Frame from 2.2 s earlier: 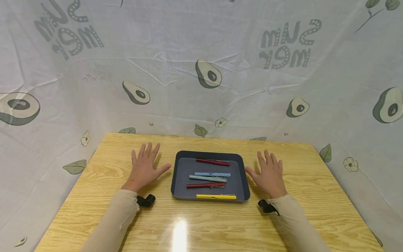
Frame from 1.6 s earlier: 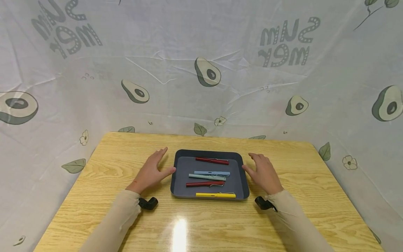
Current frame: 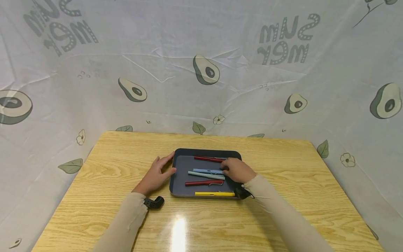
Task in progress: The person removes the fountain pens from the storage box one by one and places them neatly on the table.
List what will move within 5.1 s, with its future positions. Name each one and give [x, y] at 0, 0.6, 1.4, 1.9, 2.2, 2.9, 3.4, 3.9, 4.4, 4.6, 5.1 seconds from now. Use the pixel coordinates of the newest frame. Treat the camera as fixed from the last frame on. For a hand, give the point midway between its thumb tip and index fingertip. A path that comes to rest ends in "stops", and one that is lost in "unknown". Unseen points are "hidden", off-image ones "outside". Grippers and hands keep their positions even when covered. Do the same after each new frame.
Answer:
light blue fountain pen: [211, 172] [213, 166] [236, 149] [251, 155] [253, 162] [255, 169] [259, 172] [257, 167] stops
right hand: [225, 172] [228, 170] [249, 160] [260, 167] [261, 172] [262, 178] [263, 178] [263, 173] [248, 171] [237, 172] [219, 184]

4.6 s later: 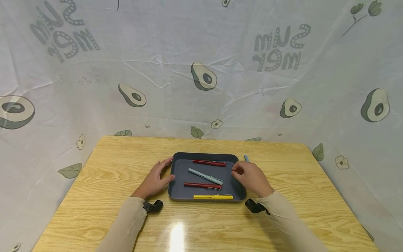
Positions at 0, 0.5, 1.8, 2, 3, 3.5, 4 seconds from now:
red fountain pen: [203, 185] [203, 185] [211, 169] [218, 162] [258, 162] [257, 165] [257, 167]
right hand: [235, 174] [217, 186] [226, 177] [233, 172] [269, 174] [267, 176] [265, 178]

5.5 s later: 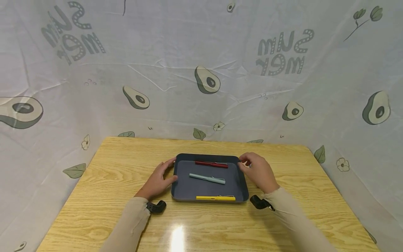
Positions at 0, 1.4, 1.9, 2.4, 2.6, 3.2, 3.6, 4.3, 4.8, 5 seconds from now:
pale green fountain pen: [207, 178] [210, 176] [211, 175] [214, 168] [219, 164] [233, 156] [243, 155] [262, 158] [263, 163] [264, 164]
right hand: [242, 163] [222, 182] [223, 180] [226, 173] [231, 169] [246, 165] [256, 165] [273, 170] [274, 174] [274, 176]

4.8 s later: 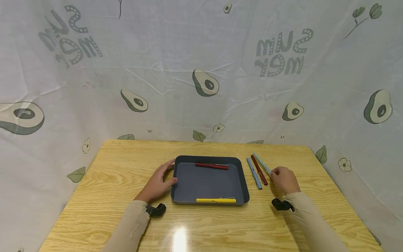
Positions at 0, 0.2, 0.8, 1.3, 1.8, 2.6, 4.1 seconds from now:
pale green fountain pen: [264, 166] [264, 168] [264, 173] [277, 182] stops
red fountain pen: [212, 166] [212, 166] [212, 166] [212, 166] [212, 166] [212, 166] [212, 174]
right hand: [275, 174] [275, 176] [273, 174] [264, 165] [251, 165] [226, 167] [226, 179]

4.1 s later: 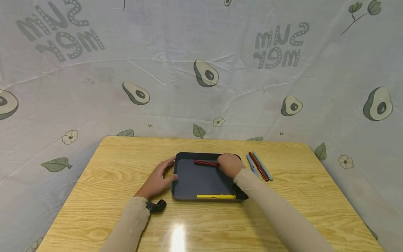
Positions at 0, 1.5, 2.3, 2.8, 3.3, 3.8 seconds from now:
red fountain pen: [211, 164] [238, 149] [265, 152] [267, 159] stops
right hand: [224, 169] [249, 157] [275, 159] [276, 167] stops

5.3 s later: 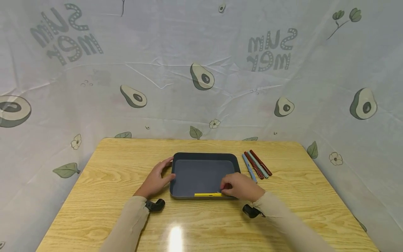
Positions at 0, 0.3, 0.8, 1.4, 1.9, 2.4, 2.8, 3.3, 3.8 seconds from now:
yellow fountain pen: [213, 195] [214, 195] [215, 189] [211, 182] [211, 176] [221, 161] [240, 153] [259, 152] [263, 157]
right hand: [225, 193] [224, 196] [225, 190] [222, 184] [222, 178] [233, 166] [251, 158] [269, 158] [273, 162]

